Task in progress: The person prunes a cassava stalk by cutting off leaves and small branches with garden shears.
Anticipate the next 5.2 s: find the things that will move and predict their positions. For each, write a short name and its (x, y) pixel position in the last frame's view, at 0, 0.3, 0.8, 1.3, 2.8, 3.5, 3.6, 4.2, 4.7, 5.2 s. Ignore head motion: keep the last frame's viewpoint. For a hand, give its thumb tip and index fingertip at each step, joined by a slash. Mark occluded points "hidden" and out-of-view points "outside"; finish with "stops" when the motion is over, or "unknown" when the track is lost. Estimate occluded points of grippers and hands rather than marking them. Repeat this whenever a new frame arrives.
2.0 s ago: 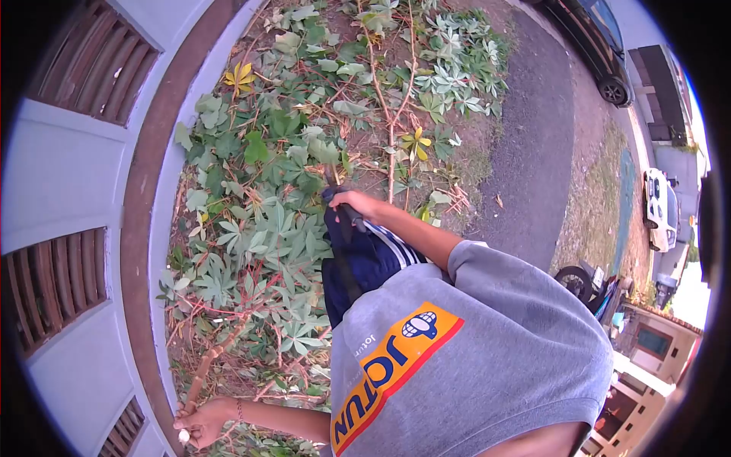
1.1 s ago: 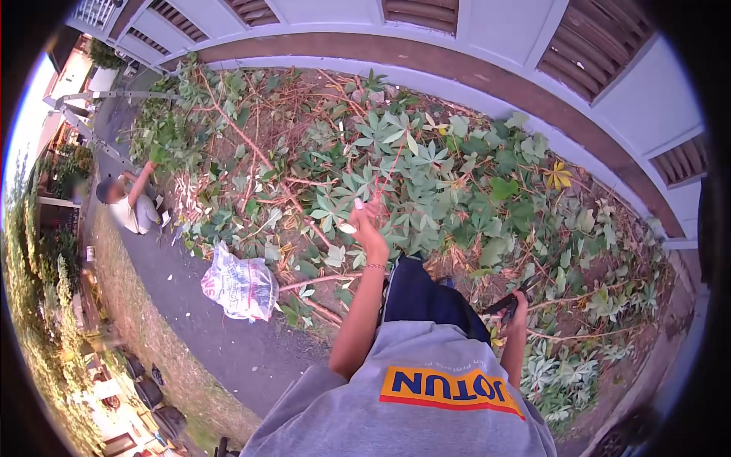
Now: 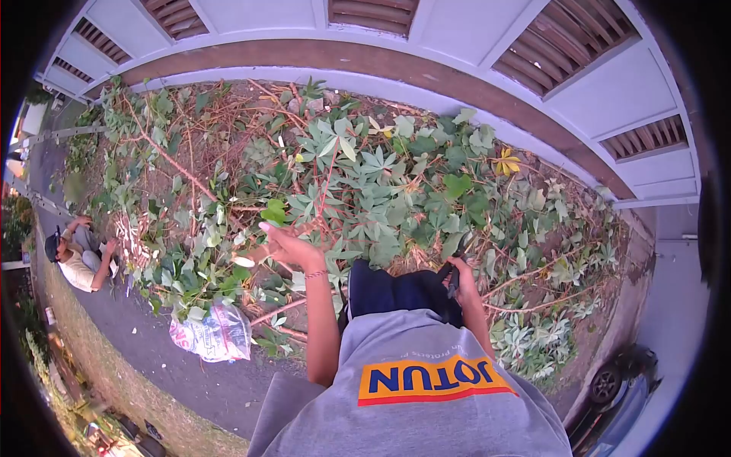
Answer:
leafy cassava stalk: (299, 234) (260, 198) (283, 170) (379, 111) (389, 59) (283, 125) (267, 129) (270, 107) (325, 59) (336, 75)
black garden shears: (453, 270) (432, 244) (362, 232) (361, 192) (359, 203) (329, 201) (327, 193) (362, 183) (337, 180) (335, 190)
left hand: (263, 224)/(282, 239) (195, 177)/(223, 209) (93, 130)/(150, 207) unknown
right hand: (451, 257)/(446, 261) (422, 243)/(419, 246) (353, 245)/(362, 238) (348, 199)/(359, 196) (342, 209)/(346, 219) (318, 210)/(330, 219) (315, 207)/(327, 207) (362, 174)/(351, 191) (322, 185)/(325, 204) (320, 201)/(334, 209)

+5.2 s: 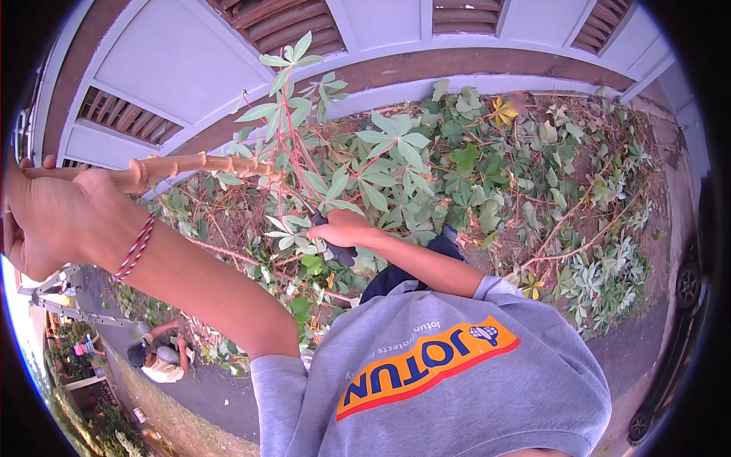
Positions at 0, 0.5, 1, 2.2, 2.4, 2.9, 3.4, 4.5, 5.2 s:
leafy cassava stalk: (223, 165) (226, 170) (212, 157) (229, 150) (225, 133) (244, 134) (234, 150) (268, 189) (260, 204)
black garden shears: (321, 222) (328, 227) (332, 204) (310, 210) (308, 194) (331, 187) (342, 186) (339, 205) (340, 198)
right hand: (310, 236)/(329, 237) (325, 240)/(342, 239) (321, 212)/(326, 220) (293, 222)/(312, 225) (292, 205)/(312, 207) (314, 195)/(335, 199) (327, 188)/(333, 200) (324, 209)/(343, 212) (330, 206)/(351, 200)

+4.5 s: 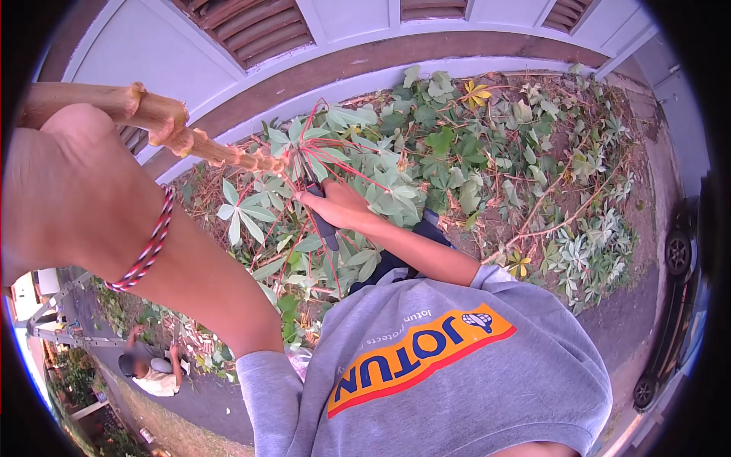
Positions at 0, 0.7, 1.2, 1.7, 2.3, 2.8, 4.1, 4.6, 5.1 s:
leafy cassava stalk: (234, 157) (227, 173) (221, 177) (223, 167) (213, 172) (202, 164) (213, 138) (222, 132) (211, 126)
black garden shears: (315, 192) (316, 185) (355, 153) (359, 225) (331, 209) (348, 186) (358, 201) (353, 188) (351, 167)
right hand: (300, 197)/(321, 199) (306, 194)/(327, 186) (345, 153)/(339, 161) (354, 244)/(372, 229) (320, 224)/(347, 221) (330, 195)/(354, 200) (346, 209)/(355, 220) (343, 203)/(363, 192) (338, 167)/(341, 180)

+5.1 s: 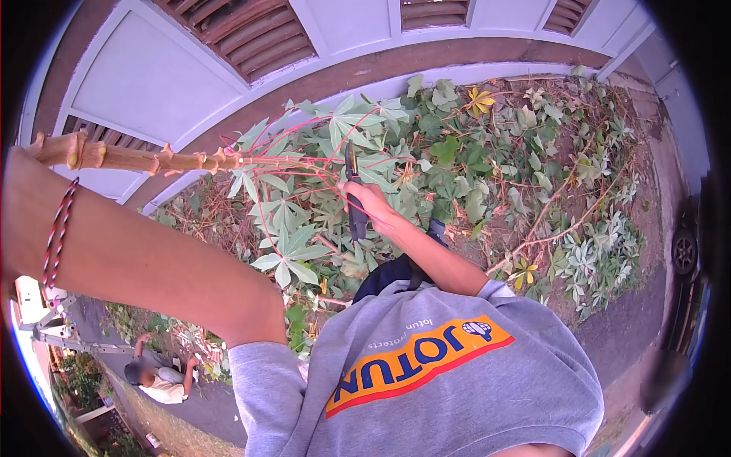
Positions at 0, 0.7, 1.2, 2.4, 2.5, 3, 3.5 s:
leafy cassava stalk: (211, 162) (208, 162) (218, 152) (228, 187) (228, 192) (216, 174) hidden
black garden shears: (354, 185) (355, 180) (350, 163) (383, 186) (388, 203) (379, 183) hidden
right hand: (341, 186)/(344, 199) (358, 200)/(373, 177) (340, 181)/(364, 162) (366, 195)/(374, 190) (375, 216)/(388, 207) (369, 191)/(370, 200) unknown

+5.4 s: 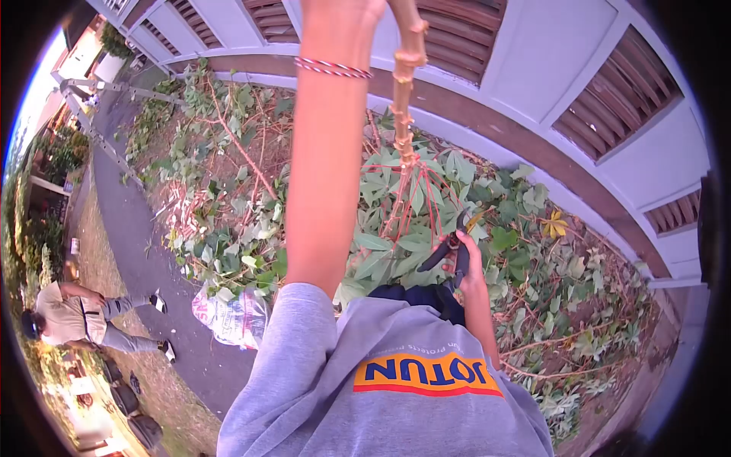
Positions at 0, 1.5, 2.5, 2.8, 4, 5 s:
leafy cassava stalk: (403, 126) (374, 172) (369, 82) (375, 128) (381, 157) (363, 140)
black garden shears: (455, 242) (462, 274) (422, 200) (430, 167) (443, 177) (423, 214)
right hand: (461, 231)/(444, 239) (453, 283)/(445, 278) (412, 203)/(405, 212) (427, 164)/(404, 174) (444, 168)/(425, 177) (410, 222)/(421, 224)

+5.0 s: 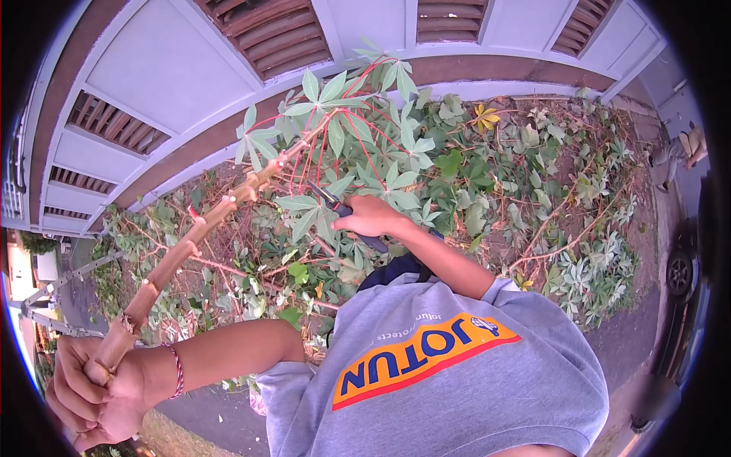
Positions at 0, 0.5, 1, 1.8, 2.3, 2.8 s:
leafy cassava stalk: (228, 206) (232, 216) (237, 196) (253, 200) (254, 195) (241, 161)
black garden shears: (343, 210) (316, 205) (361, 216) (371, 153) (372, 144) (403, 179)
right hand: (335, 226)/(350, 218) (313, 222)/(329, 212) (353, 231)/(365, 223) (369, 169)/(385, 163) (372, 160)/(388, 152) (388, 188)/(398, 189)

